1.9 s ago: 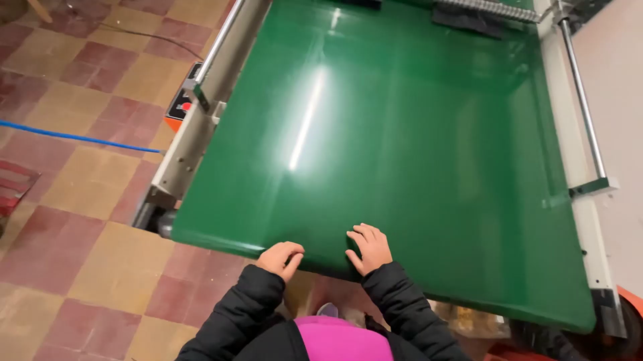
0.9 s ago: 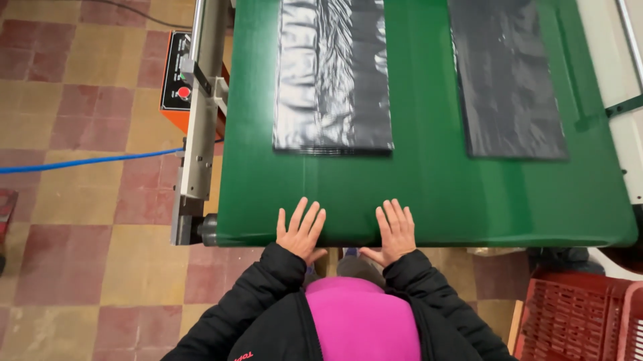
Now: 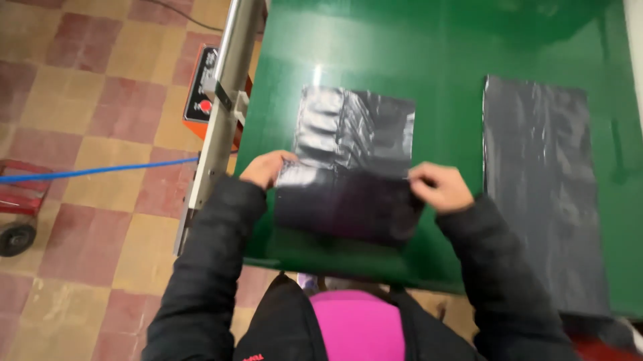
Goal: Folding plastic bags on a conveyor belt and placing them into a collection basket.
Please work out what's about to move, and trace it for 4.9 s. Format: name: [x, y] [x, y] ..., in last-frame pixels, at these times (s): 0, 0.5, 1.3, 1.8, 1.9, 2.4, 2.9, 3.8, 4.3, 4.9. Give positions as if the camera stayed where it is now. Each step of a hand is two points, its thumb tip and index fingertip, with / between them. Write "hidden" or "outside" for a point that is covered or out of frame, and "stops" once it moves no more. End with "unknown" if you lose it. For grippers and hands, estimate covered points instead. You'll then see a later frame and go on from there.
glossy black plastic bag: [350, 168] [353, 132] [347, 169] [351, 195] [352, 192] [350, 199] [357, 203] [347, 201] stops
dark grey plastic bag: [544, 191] [544, 191] [544, 191] [544, 191] [544, 191] [544, 191] [544, 191] [574, 210] [494, 198] [512, 188]
left hand: [278, 163]/[281, 174] [286, 161]/[279, 160] [267, 140]/[303, 148] [349, 198]/[353, 172] [343, 197]/[344, 168] [320, 233]/[320, 230] [331, 188]/[319, 188] [546, 296]/[549, 292] [455, 143]/[446, 143] [527, 182]/[516, 171]
right hand: [414, 183]/[411, 179] [390, 121]/[391, 115] [377, 205]/[375, 200] [323, 191]/[336, 164] [334, 193]/[353, 164] [324, 244]/[323, 213] [382, 233]/[371, 226] [611, 338]/[623, 320] [559, 163]/[562, 157] [534, 166]/[543, 156]

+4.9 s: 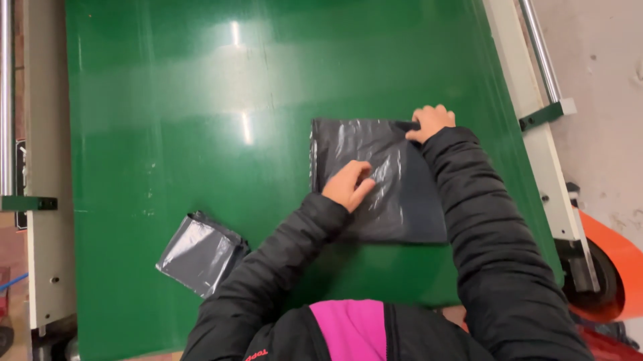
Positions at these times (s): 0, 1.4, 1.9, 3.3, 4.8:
glossy black plastic bag: [201, 253] [201, 253] [201, 253] [234, 259] [532, 336]
dark grey plastic bag: [380, 180] [385, 237] [370, 263] [191, 285] [549, 346]
left hand: [372, 183]/[368, 169] [346, 255]/[323, 205] [364, 257]/[356, 263] [214, 242]/[194, 232] [352, 322]/[351, 314]
right hand: [408, 142]/[417, 128] [421, 212]/[452, 186] [369, 280]/[358, 265] [244, 260]/[258, 241] outside

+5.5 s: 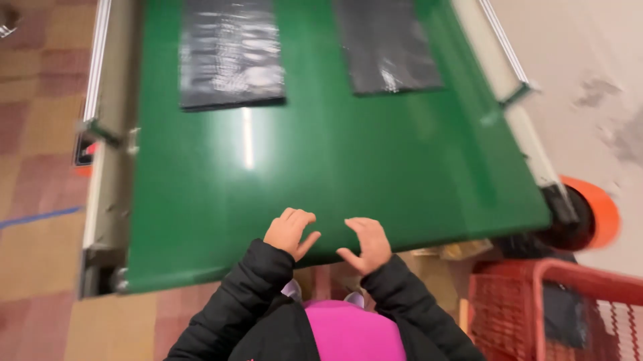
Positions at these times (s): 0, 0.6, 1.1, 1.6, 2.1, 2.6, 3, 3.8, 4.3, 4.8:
glossy black plastic bag: [231, 45] [231, 45] [217, 115] [241, 155] [259, 145] [260, 141] [264, 153] [291, 168] [291, 170] [290, 152]
dark grey plastic bag: [385, 35] [385, 35] [385, 35] [385, 35] [385, 35] [385, 35] [385, 35] [385, 35] [385, 35] [420, 95]
left hand: [315, 233]/[312, 222] [238, 270]/[220, 228] [244, 220]/[235, 189] [220, 261]/[220, 253] [215, 126]/[213, 131] [224, 117]/[218, 113] [207, 157]/[245, 157] [274, 163]/[279, 182] [269, 158]/[260, 158] [427, 208]/[419, 173]
right hand: [343, 246]/[351, 222] [289, 261]/[284, 218] [295, 201]/[290, 181] [326, 242]/[309, 231] [292, 106]/[296, 102] [298, 125]/[299, 114] [309, 160]/[302, 154] [296, 209]/[291, 199] [359, 178]/[363, 172] [455, 176]/[473, 171]

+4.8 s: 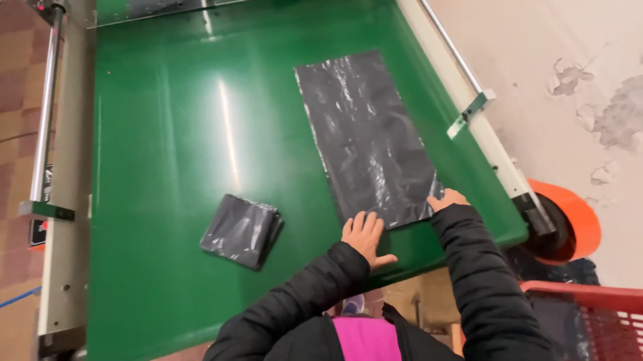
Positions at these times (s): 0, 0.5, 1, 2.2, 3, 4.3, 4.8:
glossy black plastic bag: [241, 231] [241, 231] [241, 231] [241, 231] [241, 231] [257, 236] [257, 242]
dark grey plastic bag: [368, 140] [388, 173] [356, 179] [349, 194] [370, 209] [259, 226] [258, 236]
left hand: [393, 259]/[379, 223] [377, 268]/[371, 264] [306, 151]/[303, 150] [282, 196]/[307, 190] [353, 266]/[351, 260] [239, 221]/[227, 214] [248, 223]/[237, 218]
right hand: [429, 198]/[448, 190] [433, 198]/[424, 188] [422, 164]/[396, 189] [378, 155]/[376, 152] [372, 260]/[358, 242] [276, 238]/[281, 219] [264, 248]/[286, 208]

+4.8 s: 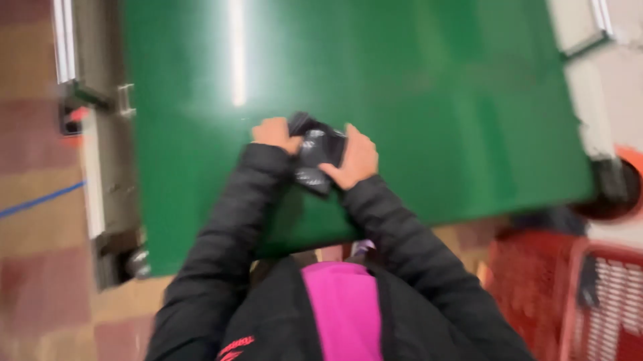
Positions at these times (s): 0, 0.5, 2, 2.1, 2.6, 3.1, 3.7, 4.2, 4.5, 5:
glossy black plastic bag: [313, 158] [608, 276] hidden hidden hidden hidden hidden hidden hidden hidden
dark grey plastic bag: [318, 152] [446, 218] hidden hidden hidden hidden hidden hidden hidden hidden
glossy black plastic bag: hidden hidden [195, 55] [195, 55] [200, 132] [253, 120] [243, 99] [238, 108] [251, 127] [270, 138]
left hand: [297, 136]/[284, 130] [526, 245]/[565, 241] [315, 244]/[302, 220] [289, 244]/[281, 210] [238, 243]/[241, 232] [189, 108]/[200, 119] [196, 114]/[182, 107] [200, 99]/[230, 93] [180, 118]/[202, 116] [249, 182]/[246, 178]
right hand: [319, 166]/[348, 125] [536, 264]/[555, 237] [341, 227]/[353, 186] [319, 228]/[325, 183] [320, 226]/[311, 217] [298, 75]/[301, 65] [286, 65]/[288, 42] [274, 75]/[267, 64] [292, 142]/[283, 138] [258, 186]/[242, 169]

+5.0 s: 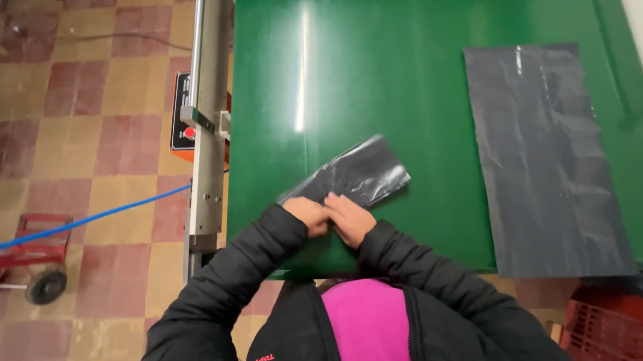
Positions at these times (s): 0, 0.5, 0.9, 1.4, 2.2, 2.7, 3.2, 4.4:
glossy black plastic bag: [350, 178] [367, 177] [359, 177] [349, 180] stops
dark grey plastic bag: [545, 158] [545, 158] [525, 149] [531, 147] [493, 155] [497, 138] [511, 158] [524, 191]
left hand: [323, 218]/[320, 215] [346, 166]/[333, 167] [390, 191]/[367, 160] [513, 250]/[521, 237] [463, 103]/[457, 104] [467, 88]/[458, 76] [413, 128]/[438, 135] [496, 178]/[478, 176]
right hand: [336, 223]/[325, 206] [383, 186]/[373, 177] [583, 219]/[612, 213] [576, 229]/[605, 228] [591, 98]/[559, 129] [522, 105]/[533, 87] [578, 157]/[579, 150] [544, 209]/[531, 198]

